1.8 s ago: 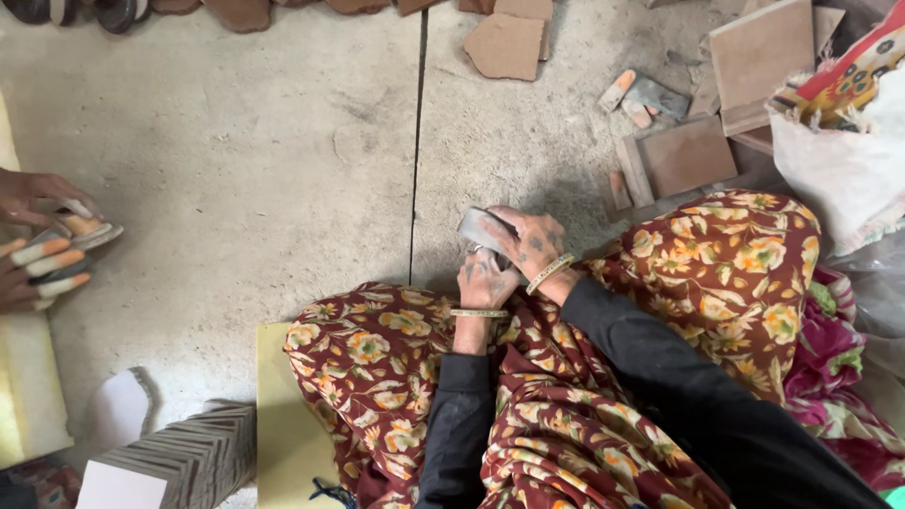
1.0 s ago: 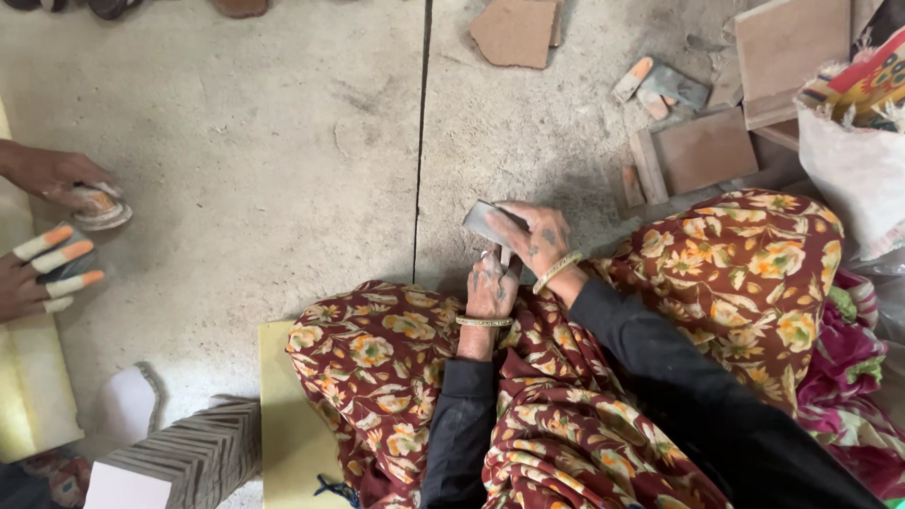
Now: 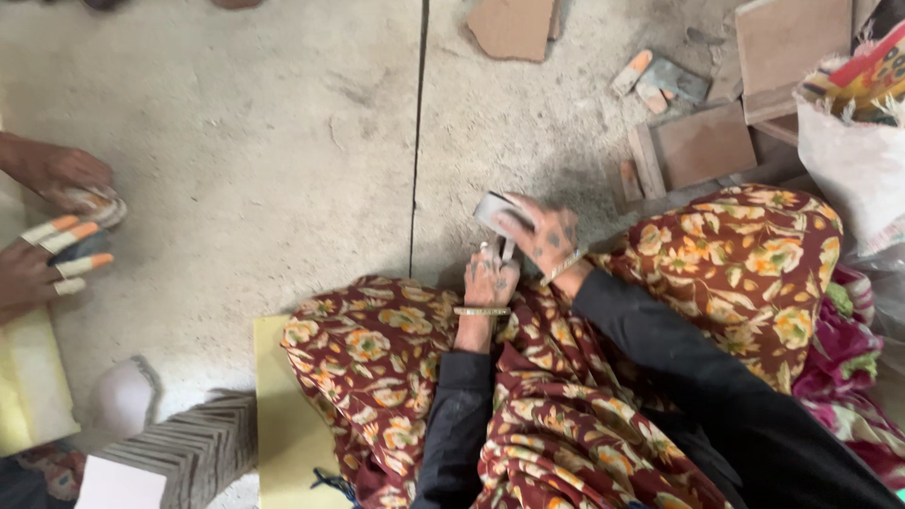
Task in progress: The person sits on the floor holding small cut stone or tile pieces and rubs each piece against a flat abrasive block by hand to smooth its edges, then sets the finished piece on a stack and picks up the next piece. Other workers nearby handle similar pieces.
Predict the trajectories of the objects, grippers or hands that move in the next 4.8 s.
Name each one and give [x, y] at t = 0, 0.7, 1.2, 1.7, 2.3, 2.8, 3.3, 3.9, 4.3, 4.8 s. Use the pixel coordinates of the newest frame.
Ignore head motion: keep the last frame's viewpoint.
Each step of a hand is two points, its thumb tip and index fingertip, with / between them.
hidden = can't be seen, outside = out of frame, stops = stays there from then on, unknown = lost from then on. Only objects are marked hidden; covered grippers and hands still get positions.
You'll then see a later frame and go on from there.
grey sandpaper piece: [499, 213] [497, 194] [490, 199] [498, 198] [494, 195] [502, 195] [505, 172] [466, 236] [496, 222] [504, 238]
brown cut tile piece: [506, 247] [501, 232] [497, 236] [498, 236] [499, 232] [504, 231] [508, 224] [489, 211] [492, 236] [496, 241]
left hand: [509, 256]/[500, 245] [502, 249]/[494, 224] [493, 249]/[489, 226] [499, 252]/[497, 233] [496, 249]/[491, 224] [509, 253]/[497, 237] [505, 255]/[503, 252] [499, 244]/[493, 218] [497, 250]/[484, 227] [505, 234]/[498, 212]
right hand: [497, 213]/[505, 194] [498, 196]/[508, 180] [497, 206]/[500, 185] [502, 198]/[513, 176] [496, 202]/[506, 183] [509, 193]/[517, 177] [509, 173]/[513, 159] [480, 241]/[473, 212] [515, 212]/[510, 184] [502, 211]/[500, 202]

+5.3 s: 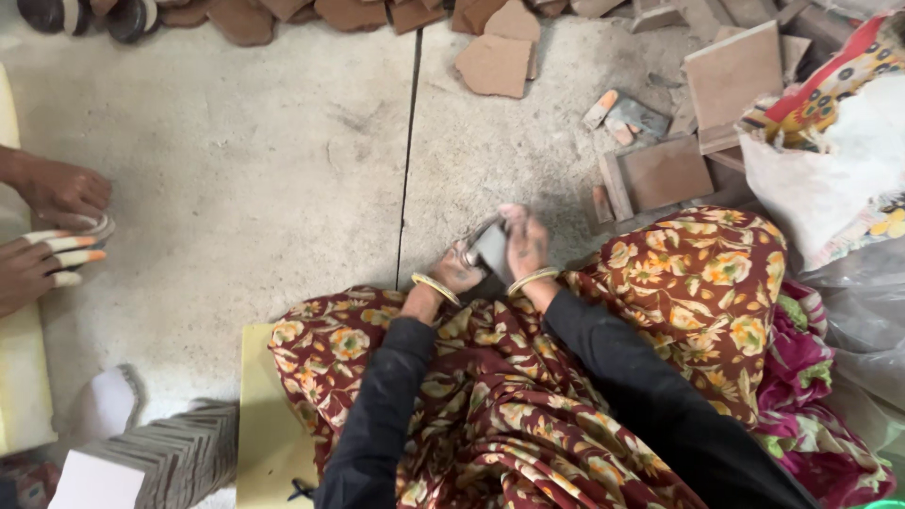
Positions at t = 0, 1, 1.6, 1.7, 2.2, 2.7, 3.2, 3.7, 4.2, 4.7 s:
grey sandpaper piece: [493, 249] [507, 224] [506, 217] [503, 213] [488, 219] [490, 227] [490, 220] [494, 207] [491, 220] [487, 216]
left hand: [489, 266]/[484, 235] [497, 256]/[507, 220] [511, 232]/[494, 210] [503, 229]/[502, 203] [501, 245]/[503, 199] [483, 245]/[480, 203] [480, 249]/[472, 201] [485, 255]/[472, 201] [483, 248]/[485, 202] [483, 237]/[478, 201]
right hand: [514, 210]/[500, 207] [514, 205]/[512, 195] [522, 197]/[512, 198] [524, 202]/[507, 202] [506, 232]/[484, 210] [509, 239]/[484, 213] [514, 230]/[485, 199] [511, 223]/[485, 186] [510, 241]/[481, 207] [513, 246]/[477, 211]

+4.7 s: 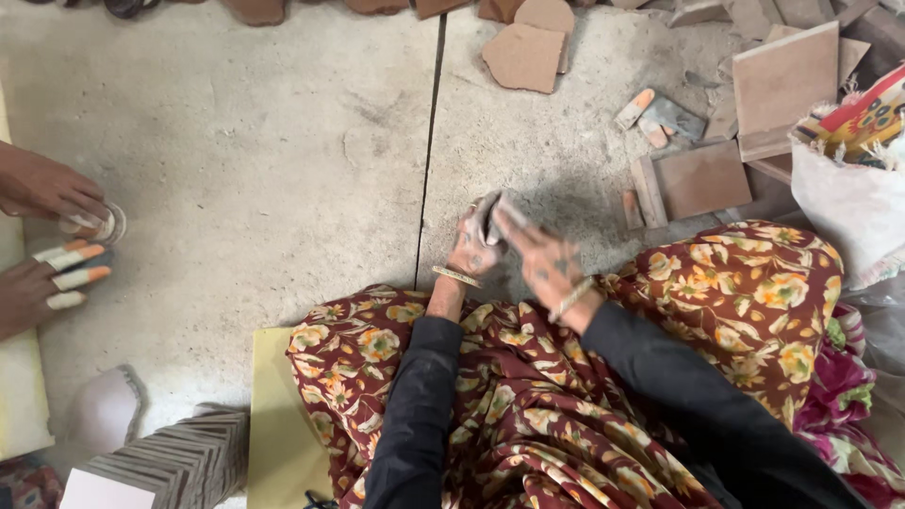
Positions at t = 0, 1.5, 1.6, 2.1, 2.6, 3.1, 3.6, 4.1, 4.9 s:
brown cut tile piece: [492, 223] [493, 226] [513, 221] [492, 219] [483, 223] [490, 230] [487, 223] [484, 213] [493, 223]
left hand: [500, 233]/[495, 195] [499, 249]/[502, 201] [506, 242]/[527, 217] [503, 238]/[503, 227] [498, 243]/[499, 236] [505, 255]/[501, 235] [496, 251]/[495, 231] [501, 229]/[486, 188] [501, 242]/[512, 223]
right hand: [534, 245]/[500, 208] [523, 239]/[489, 200] [517, 252]/[481, 213] [523, 247]/[493, 206] [525, 257]/[486, 215] [519, 252]/[497, 224] [514, 250]/[493, 220] [508, 235]/[479, 206] [513, 234]/[494, 213]

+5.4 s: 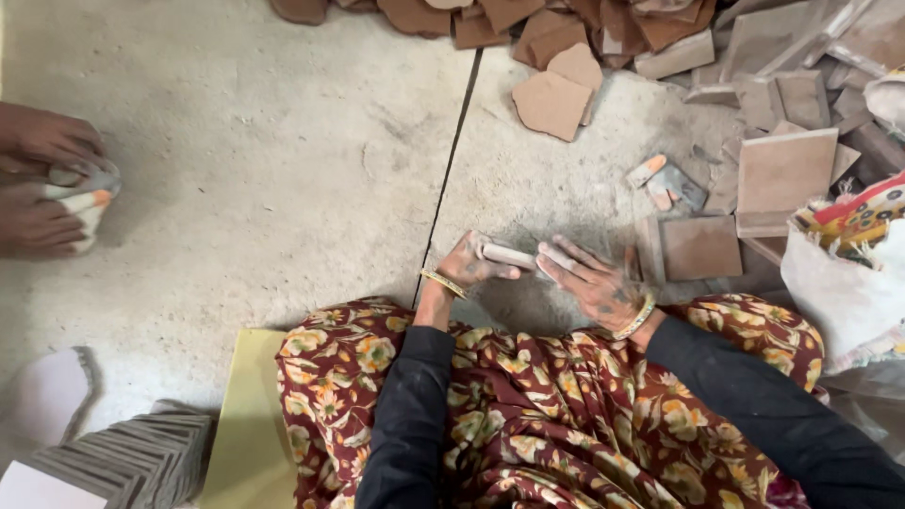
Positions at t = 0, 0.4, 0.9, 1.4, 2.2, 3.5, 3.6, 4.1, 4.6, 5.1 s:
grey sandpaper piece: [556, 256] [493, 242] [562, 251] [502, 239] [503, 242] [491, 291] [491, 282] [475, 255] [481, 209] [463, 212]
brown cut tile piece: [509, 256] [485, 253] [511, 250] [488, 250] [492, 252] [476, 266] [479, 257] [479, 240] [468, 238] [480, 226]
left hand: [510, 270]/[508, 252] [500, 266]/[505, 230] [515, 271]/[502, 253] [510, 266]/[509, 249] [515, 277]/[522, 244] [461, 248]/[467, 238] [445, 239]/[466, 224] [434, 224]/[466, 217] [447, 239]/[470, 225] [432, 218]/[450, 208]
right hand: [560, 277]/[537, 256] [504, 268]/[483, 243] [582, 269]/[551, 249] [509, 263]/[492, 239] [510, 262]/[490, 233] [505, 311]/[494, 282] [499, 309]/[490, 279] [478, 279]/[475, 244] [468, 256]/[477, 213] [464, 270]/[462, 222]

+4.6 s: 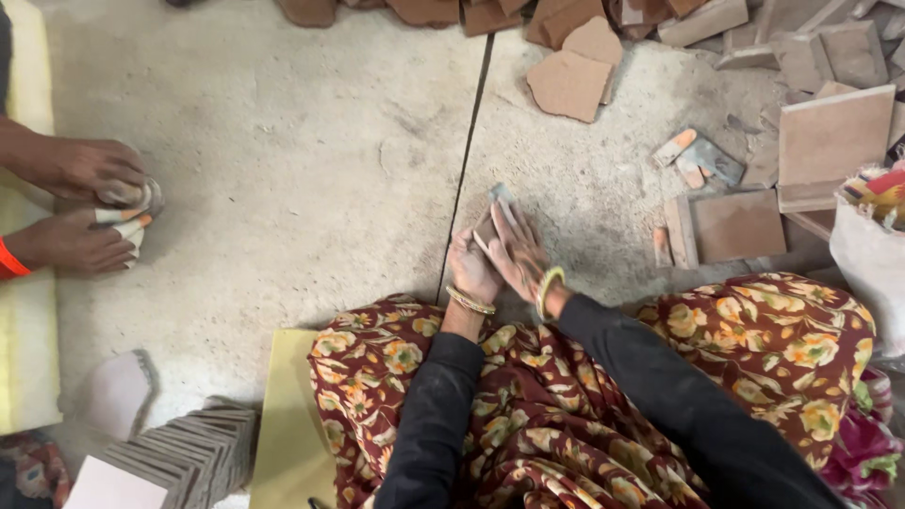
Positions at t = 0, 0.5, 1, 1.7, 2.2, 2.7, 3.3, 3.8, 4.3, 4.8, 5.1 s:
grey sandpaper piece: [501, 199] [481, 204] [471, 186] [458, 212] [466, 162] [451, 222] [466, 181] [467, 195] [467, 208] [463, 193] [478, 183]
brown cut tile piece: [491, 229] [501, 216] [498, 195] [483, 203] [471, 218] [475, 207] [494, 207] [485, 230] [525, 232] [533, 283] [529, 274]
left hand: [469, 231]/[491, 215] [452, 211]/[469, 200] [445, 211]/[475, 182] [426, 220]/[469, 189] [425, 213]/[466, 181] [407, 209]/[463, 178] [443, 214]/[476, 184] [436, 219]/[467, 183] [439, 218]/[483, 187] [462, 221]/[511, 197] [449, 221]/[502, 210]
right hand: [489, 248]/[498, 203] [485, 263]/[481, 214] [461, 265]/[466, 202] [450, 282]/[445, 218] [448, 255]/[457, 189] [445, 290]/[440, 221] [447, 251]/[442, 188] [435, 237]/[442, 173] [441, 275]/[429, 212] [456, 247]/[454, 192] [483, 209]/[485, 163]

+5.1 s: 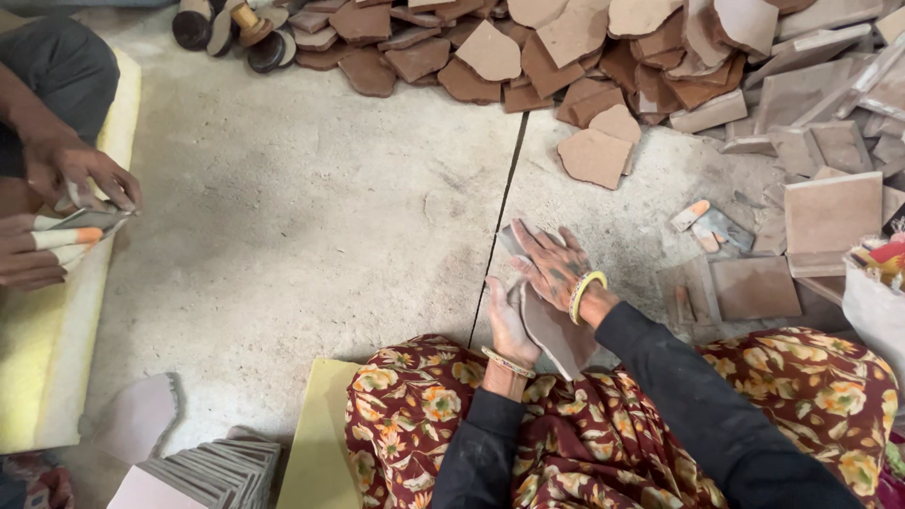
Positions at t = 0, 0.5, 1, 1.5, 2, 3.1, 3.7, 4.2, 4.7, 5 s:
grey sandpaper piece: [511, 239] [513, 240] [581, 260] [545, 242] [520, 245] [503, 264] [506, 244] [497, 240] [529, 240] [506, 245]
brown cut tile piece: [556, 328] [532, 297] [545, 284] [531, 279] [539, 276] [525, 273] [520, 273] [506, 265] [503, 278] [507, 282]
left hand: [482, 272]/[529, 267] [515, 267]/[511, 246] [499, 273]/[526, 243] [485, 271]/[520, 242] [476, 268]/[525, 252] [466, 275]/[500, 250] [463, 273]/[497, 248] [456, 261]/[492, 237] [465, 273]/[499, 250] [467, 268]/[502, 241]
right hand: [515, 262]/[517, 222] [546, 261]/[539, 258] [599, 267]/[588, 262] [570, 282]/[566, 268] [507, 329]/[514, 261] [496, 352]/[500, 284] [495, 325]/[493, 266] [501, 309]/[501, 257] [512, 321]/[520, 268] [507, 333]/[515, 272]

